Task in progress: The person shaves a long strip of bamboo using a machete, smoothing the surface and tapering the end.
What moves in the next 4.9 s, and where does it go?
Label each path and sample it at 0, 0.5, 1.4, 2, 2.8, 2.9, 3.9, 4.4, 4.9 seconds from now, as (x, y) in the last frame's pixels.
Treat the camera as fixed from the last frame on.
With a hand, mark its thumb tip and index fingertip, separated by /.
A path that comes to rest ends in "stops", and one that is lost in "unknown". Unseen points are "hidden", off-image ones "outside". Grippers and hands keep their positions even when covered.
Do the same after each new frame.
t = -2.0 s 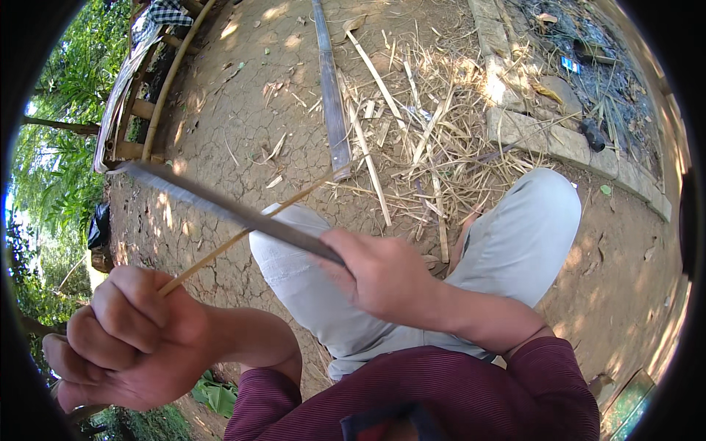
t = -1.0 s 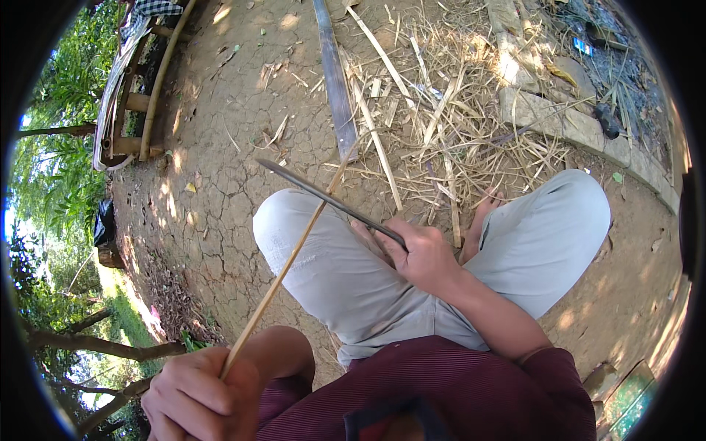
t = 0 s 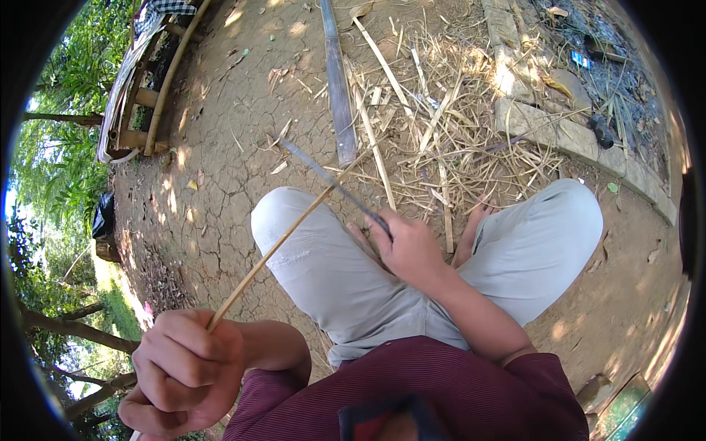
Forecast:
long thin bamboo strip: (274, 249) (249, 250) (296, 138) (390, 104) (327, 79) (327, 114) (341, 159) (342, 158) (346, 164)
machete with reddish wooden handle: (342, 190) (348, 177) (465, 119) (571, 109) (427, 44) (430, 76) (365, 144) (378, 141) (356, 140)
left hand: outside/(183, 414) outside/(155, 409) (137, 269)/(143, 250) (206, 158)/(221, 176) (310, 153)/(314, 170) (316, 158)/(318, 175) (336, 164)/(337, 175) (338, 165)/(339, 174) (343, 168)/(344, 180)
right hand: (376, 223)/(384, 224) (375, 212)/(383, 202) (445, 133)/(433, 149) (564, 73)/(537, 71) (425, 51)/(430, 68) (428, 81)/(433, 95) (382, 154)/(392, 158) (393, 156)/(405, 160) (372, 149)/(384, 150)

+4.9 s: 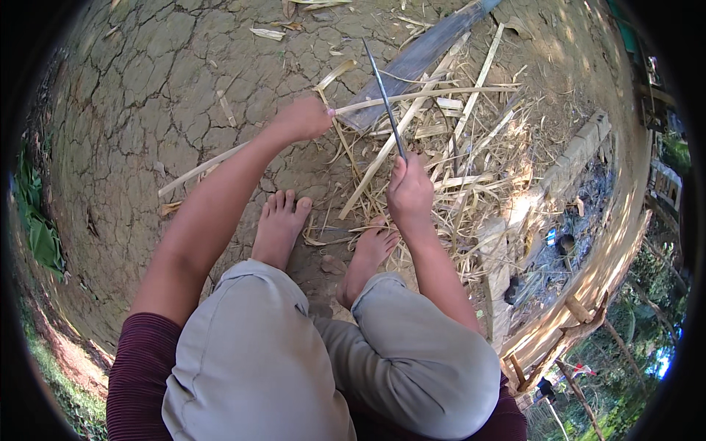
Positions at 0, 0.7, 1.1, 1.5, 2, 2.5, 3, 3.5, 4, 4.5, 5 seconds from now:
long thin bamboo strip: (340, 110) (336, 104) (337, 105) (337, 104) (330, 110) (340, 112) (415, 121) (441, 127) hidden outside (490, 376)
machete with reddish wooden handle: (392, 119) (391, 137) (388, 140) (481, 120) (396, 134) (423, 165) (434, 185) (466, 185) (658, 277) hidden (633, 239)
left hand: (334, 112)/(317, 121) (325, 109)/(312, 119) (326, 107)/(312, 117) (326, 108)/(310, 118) (322, 110)/(307, 123) (333, 116)/(327, 134) (403, 132)/(403, 138) (422, 138)/(420, 149) unknown
right hand: (399, 154)/(400, 159) (387, 173)/(396, 161) (392, 180)/(401, 169) (416, 166)/(431, 159) (397, 173)/(402, 184) (413, 195)/(412, 205) (411, 214)/(425, 215) (447, 208)/(441, 221) (572, 340)/(589, 312) unknown

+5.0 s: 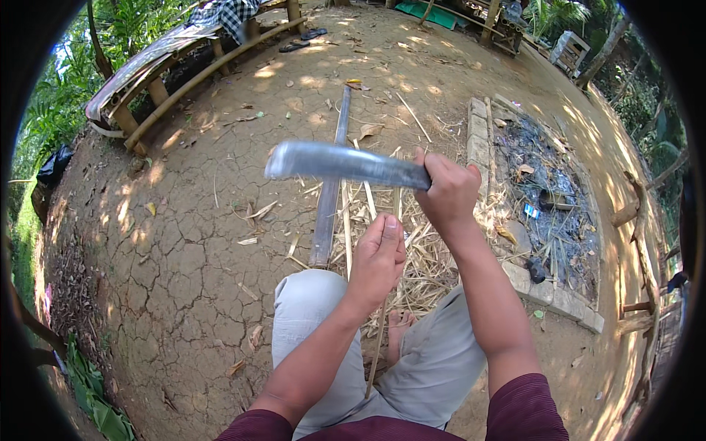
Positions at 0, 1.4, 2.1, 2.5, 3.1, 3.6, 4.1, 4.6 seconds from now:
long thin bamboo strip: (388, 276) (397, 272) (404, 283) (414, 289) (397, 286) (397, 277) (402, 284) (397, 284)
machete with reddish wooden handle: (370, 168) (428, 142) (373, 207) (409, 151) (374, 257) (471, 144) (414, 170) (383, 225)
left hand: (393, 217)/(400, 240) (406, 218)/(414, 240) (407, 237)/(408, 259) (415, 242)/(421, 261) (400, 241)/(411, 262) (402, 236)/(410, 248) (397, 262)/(410, 278) (390, 284)/(400, 304)
right hand: (416, 158)/(429, 179) (441, 165)/(446, 179) (415, 194)/(421, 197) (436, 177)/(443, 182) (414, 212)/(428, 229) (450, 175)/(454, 198) (441, 195)/(434, 203) (411, 236)/(428, 238)

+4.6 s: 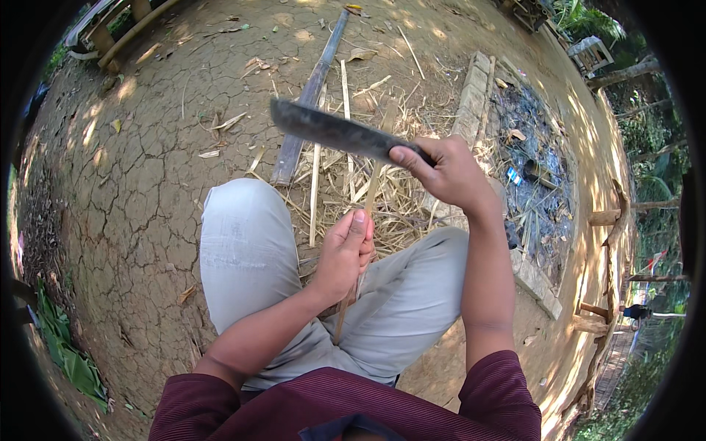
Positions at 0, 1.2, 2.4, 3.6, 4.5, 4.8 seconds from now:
long thin bamboo strip: (367, 212) (368, 218) (357, 227) (367, 229) (359, 229) (321, 164)
machete with reddish wooden handle: (362, 139) (344, 175) (336, 182) (355, 143) (451, 112) (414, 179)
left hand: (359, 210)/(367, 237) (360, 217)/(371, 241) (349, 245)/(358, 261) (357, 246)/(364, 265) (350, 240)/(359, 258) (320, 115)/(331, 134)
right hand: (393, 157)/(412, 166) (389, 176)/(406, 189) (385, 178)/(398, 188) (398, 158)/(412, 172) (456, 134)/(459, 155) (416, 192)/(420, 205)

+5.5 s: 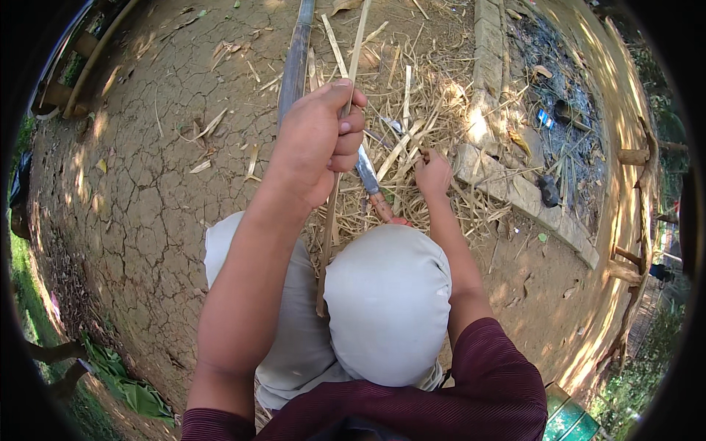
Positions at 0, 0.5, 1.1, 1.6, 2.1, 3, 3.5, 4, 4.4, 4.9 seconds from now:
long thin bamboo strip: (340, 154) (338, 101) (353, 101) (379, 182) (327, 319) (311, 269) (313, 280) (354, 290) (353, 287) (360, 294)
small curved knife with pale handle: (424, 152) (427, 158) (513, 205) (456, 158) (358, 306) (343, 273) (358, 229) (400, 112) (391, 138) (395, 110)
left hand: (347, 86)/(360, 103) (338, 77)/(353, 98) (355, 73)/(380, 89) (362, 195)/(380, 205) (334, 343)/(328, 337) (316, 299)/(318, 304) (314, 300)/(326, 303) (346, 310)/(351, 314) (349, 306)/(354, 312) (353, 312)/(363, 314)
right hand: (422, 160)/(425, 156) (431, 176)/(440, 163) (511, 238)/(521, 229) (475, 198)/(484, 166) (351, 325)/(385, 293) (337, 289)/(368, 265) (351, 232)/(391, 222) (404, 134)/(439, 140) (397, 151)/(420, 158) (401, 126)/(435, 129)

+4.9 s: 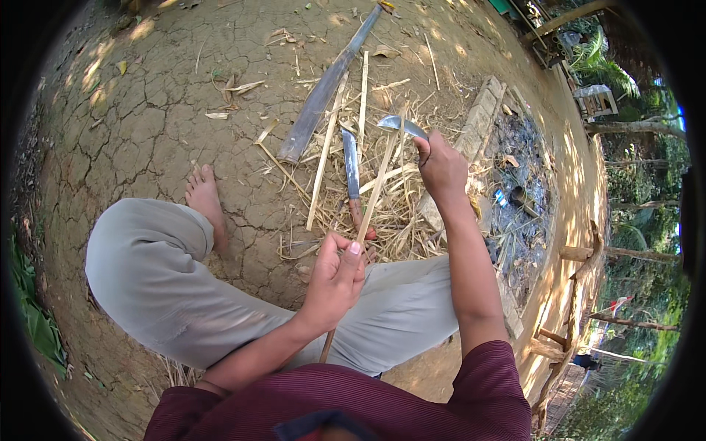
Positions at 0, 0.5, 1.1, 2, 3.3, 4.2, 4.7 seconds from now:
long thin bamboo strip: (363, 229) (367, 246) (344, 214) (330, 217) (296, 180) (277, 121) (264, 169)
small curved knife with pale handle: (413, 129) (472, 136) (359, 194) (379, 123) (412, 132) (386, 198) (388, 197)
left hand: (354, 243)/(357, 251) (344, 259)/(347, 269) (334, 226)/(339, 233) (315, 227)/(325, 251) (291, 196)/(301, 220) (279, 121)/(274, 135) (266, 167)/(259, 178)
right hand: (414, 139)/(431, 151) (488, 151)/(489, 153) (358, 205)/(378, 207) (381, 140)/(396, 155) (418, 137)/(426, 151) (386, 211)/(395, 205) (349, 217)/(360, 200)

